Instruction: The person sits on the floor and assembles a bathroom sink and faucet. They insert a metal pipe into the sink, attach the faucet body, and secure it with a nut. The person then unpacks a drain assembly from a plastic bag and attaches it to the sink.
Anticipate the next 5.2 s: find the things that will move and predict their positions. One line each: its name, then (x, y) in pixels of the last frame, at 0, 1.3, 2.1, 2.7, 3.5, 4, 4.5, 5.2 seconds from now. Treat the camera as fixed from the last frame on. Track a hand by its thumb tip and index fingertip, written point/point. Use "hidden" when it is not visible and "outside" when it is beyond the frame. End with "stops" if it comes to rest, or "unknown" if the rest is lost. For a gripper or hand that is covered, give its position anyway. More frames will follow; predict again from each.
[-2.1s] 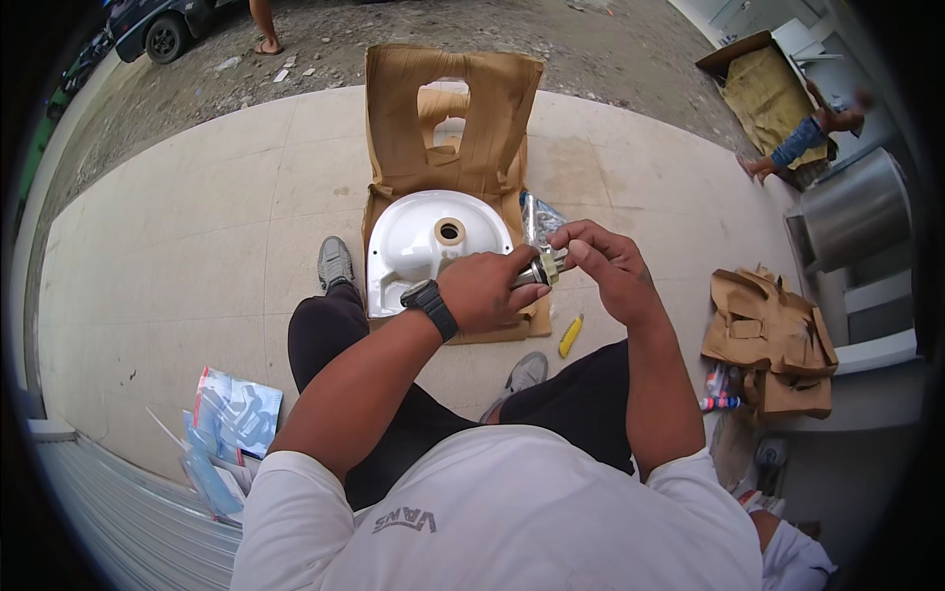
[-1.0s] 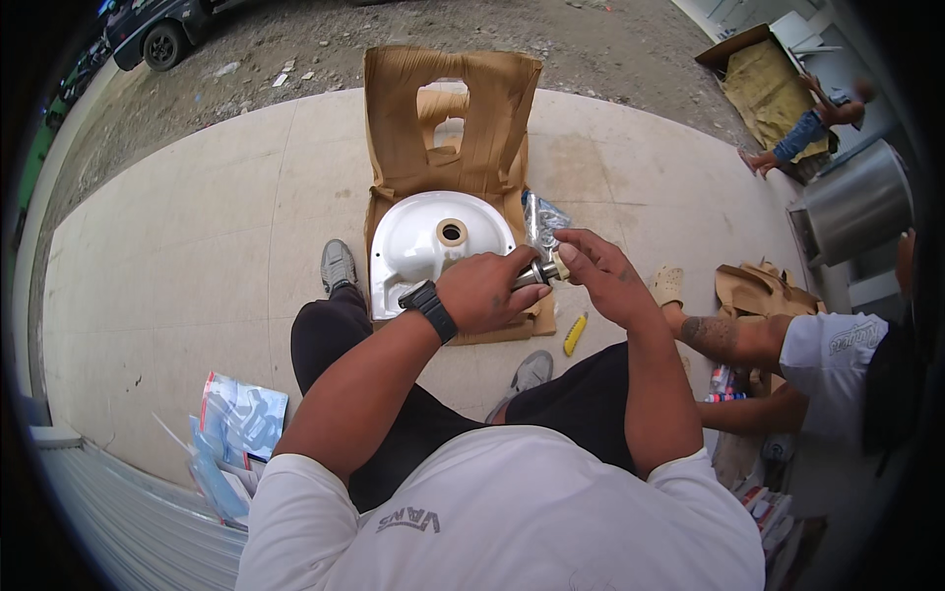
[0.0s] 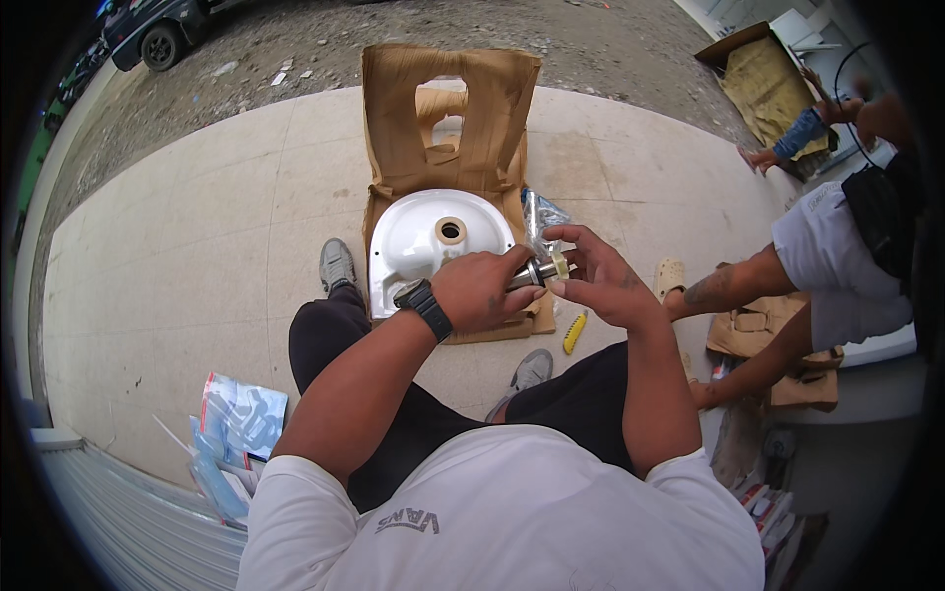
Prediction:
cream plastic mounting nut: (560, 266) (557, 262) (558, 268) (559, 270) (562, 259) (567, 272) (570, 275) (582, 271)
right hand: (550, 269)/(546, 243) (549, 264)/(546, 246) (542, 262)/(541, 256) (548, 262)/(544, 258) (557, 273)/(547, 246) (535, 279)/(532, 265) (541, 287)/(534, 271) (540, 265)/(546, 255)

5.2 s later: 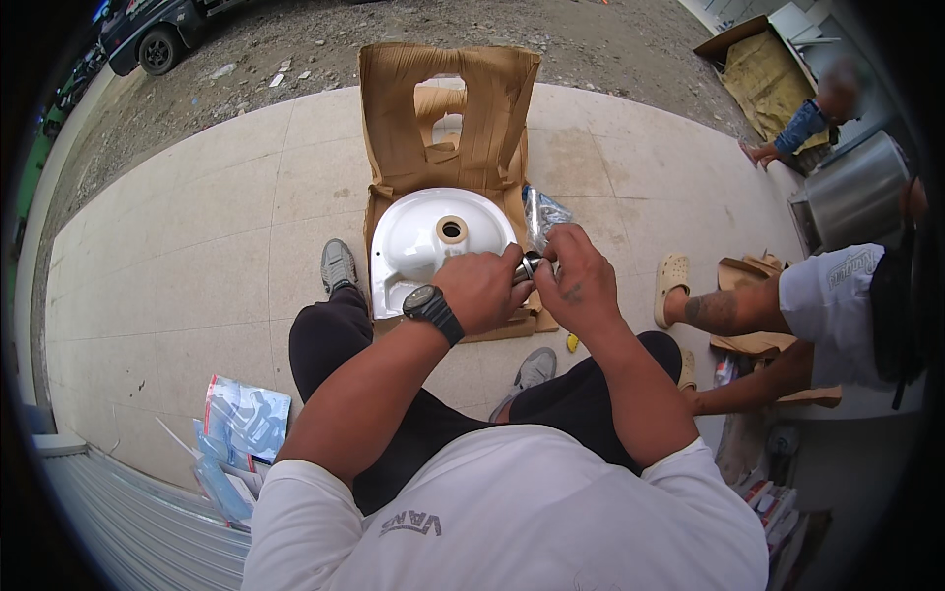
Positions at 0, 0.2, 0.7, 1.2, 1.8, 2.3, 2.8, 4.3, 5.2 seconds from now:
stainless steel faucet: (520, 272) (513, 259) (506, 251) (495, 262) (484, 281) (500, 233) (518, 315) (565, 304) hidden
cream plastic mounting nut: (585, 269) (587, 268) (592, 266) (557, 315) hidden hidden (599, 310) hidden hidden
black rubber washer: (536, 263) (545, 231) (583, 254) (559, 317) (571, 293) stops
left hand: (530, 287)/(509, 264) (528, 273)/(503, 255) (525, 259)/(509, 225) (512, 273)/(499, 244) (509, 279)/(496, 245) (511, 245)/(494, 234) (508, 249)/(497, 244) (469, 290)/(462, 277) (461, 280)/(450, 262)
right hand: (542, 265)/(549, 255) (555, 247)/(564, 236) (586, 253)/(580, 243) (559, 312)/(556, 311) (570, 300)/(575, 297) (544, 238)/(545, 225) (503, 335)/(503, 283) (561, 315)/(572, 313) (457, 212)/(476, 209)

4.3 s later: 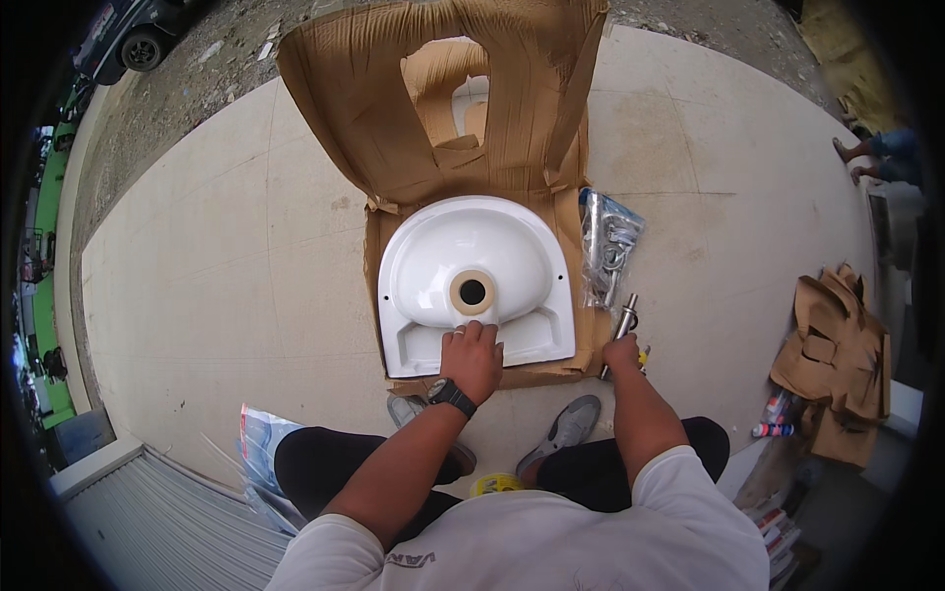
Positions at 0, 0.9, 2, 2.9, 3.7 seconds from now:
white ceramic sink: (474, 287) (472, 283) (479, 332) (493, 406) (462, 377)
left hand: (499, 354)/(491, 335) (490, 336)/(477, 311) (461, 400)/(478, 390) (415, 340)/(430, 339) (368, 343)/(412, 334)
right hand: (615, 345)/(628, 340) (491, 219)/(519, 204) (510, 296)/(512, 266) (518, 427)/(563, 366) (425, 451)/(442, 418)

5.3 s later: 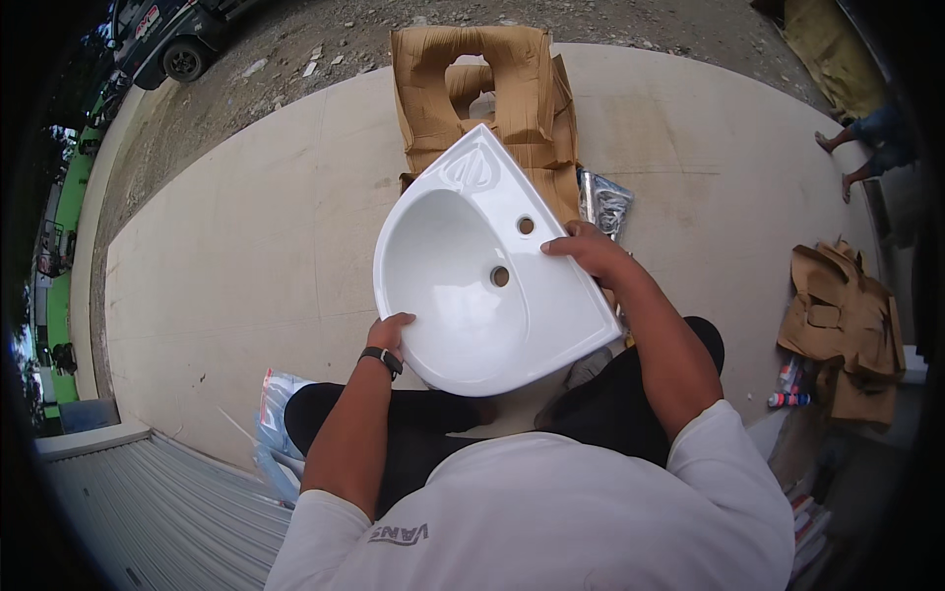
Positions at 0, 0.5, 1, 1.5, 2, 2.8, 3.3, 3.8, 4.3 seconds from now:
stainless steel faucet: (622, 288) (622, 288) (622, 288) (622, 288) (622, 288) (619, 295) (629, 275) (608, 274) (623, 252)
white ceramic sink: (489, 267) (511, 271) (497, 287) (501, 289) (499, 283) stops
left hand: (410, 315)/(403, 314) (461, 298)/(455, 302) (443, 295)/(429, 297) (454, 307)/(421, 299) (469, 294)/(446, 272) (527, 308)/(529, 267) (538, 300)/(541, 262) (536, 317)/(536, 276) (582, 292)/(567, 220)
right hand: (544, 247)/(549, 244) (539, 289)/(561, 266) (535, 305)/(549, 289) (551, 308)/(566, 293) (543, 284)/(567, 288) (620, 268)/(634, 267) (651, 258)/(658, 260) (620, 264)/(632, 258) (673, 224)/(677, 192)

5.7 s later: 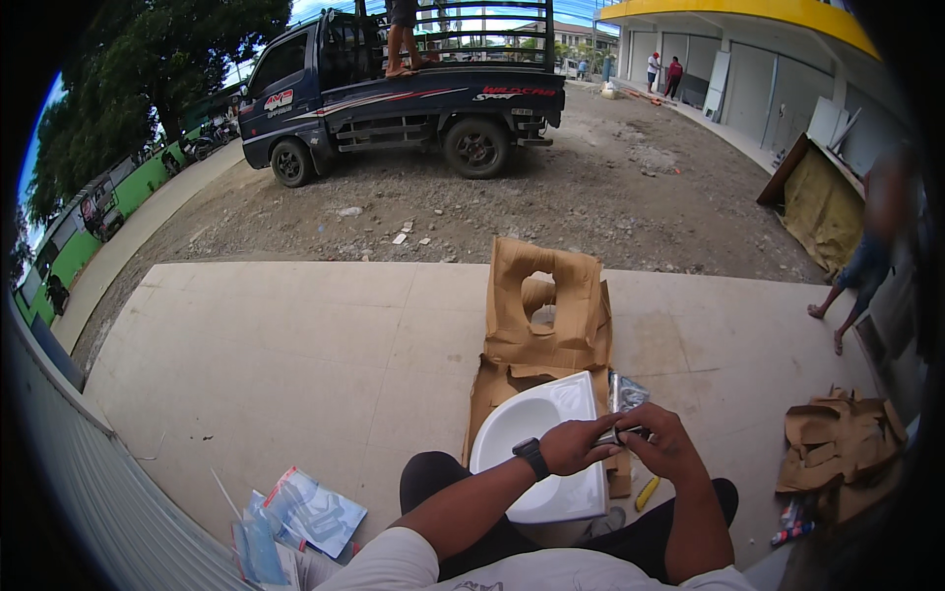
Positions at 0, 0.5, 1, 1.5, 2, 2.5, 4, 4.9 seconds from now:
stainless steel faucet: (610, 436) (608, 436) (628, 382) (609, 373) (585, 386) (589, 386) (567, 410) (569, 454)
cream plastic mounting nut: hidden hidden (645, 441) (645, 441) (645, 441) (635, 461) (614, 425) (577, 447)
black rubber washer: (645, 453) (645, 453) (645, 453) (645, 453) (645, 453) (642, 459) (618, 417) hidden
left hand: (617, 451)/(622, 413) (617, 454)/(617, 414) (596, 425)/(571, 399) (570, 380)/(595, 367) (563, 383)/(577, 383) (561, 393)/(574, 393) (544, 404)/(557, 401) (542, 445)/(555, 442)
right hand: (625, 438)/(624, 425) (622, 439)/(623, 429) (676, 378)/(674, 376) (662, 386)/(656, 386) (649, 388)/(638, 401) (635, 459)/(645, 464) (615, 425)/(613, 411) (577, 462)/(572, 441)

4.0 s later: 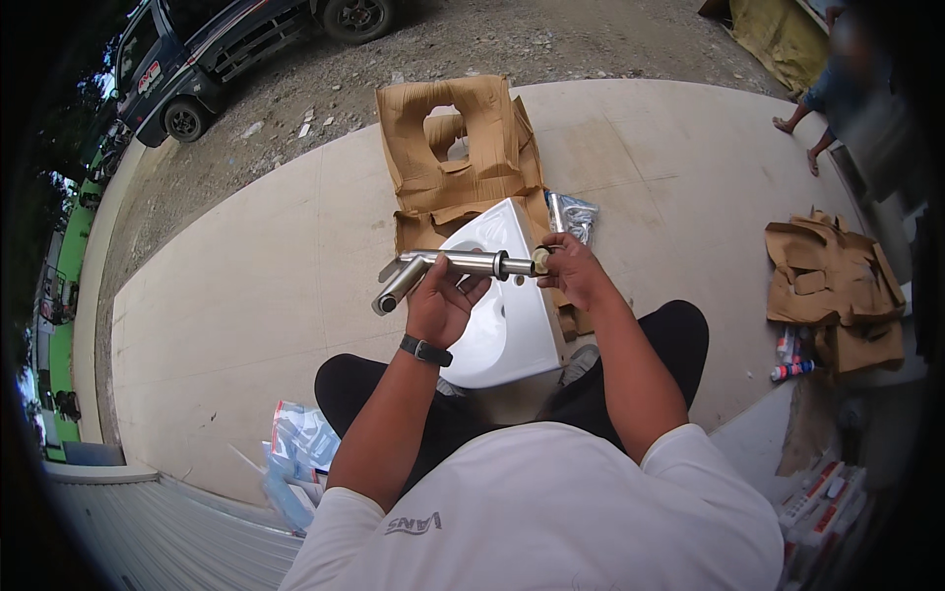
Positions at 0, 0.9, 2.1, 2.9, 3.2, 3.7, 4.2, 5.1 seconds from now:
stainless steel faucet: (455, 262) (469, 310) (479, 291) (470, 283) (474, 275) (487, 279) stops
cream plastic mounting nut: (542, 260) (497, 298) (532, 270) hidden hidden hidden hidden hidden
left hand: (441, 257)/(460, 248) (453, 306)/(470, 297) (467, 286)/(481, 281) (463, 275)/(467, 276) (482, 277)/(472, 271) (501, 285)/(486, 275) stops
right hand: (544, 260)/(540, 243) (502, 316)/(492, 291) (526, 277)/(521, 261) (540, 286)/(523, 293) (539, 284)/(520, 294) (535, 286)/(520, 296) (535, 287)/(522, 300) (536, 286)/(521, 292)

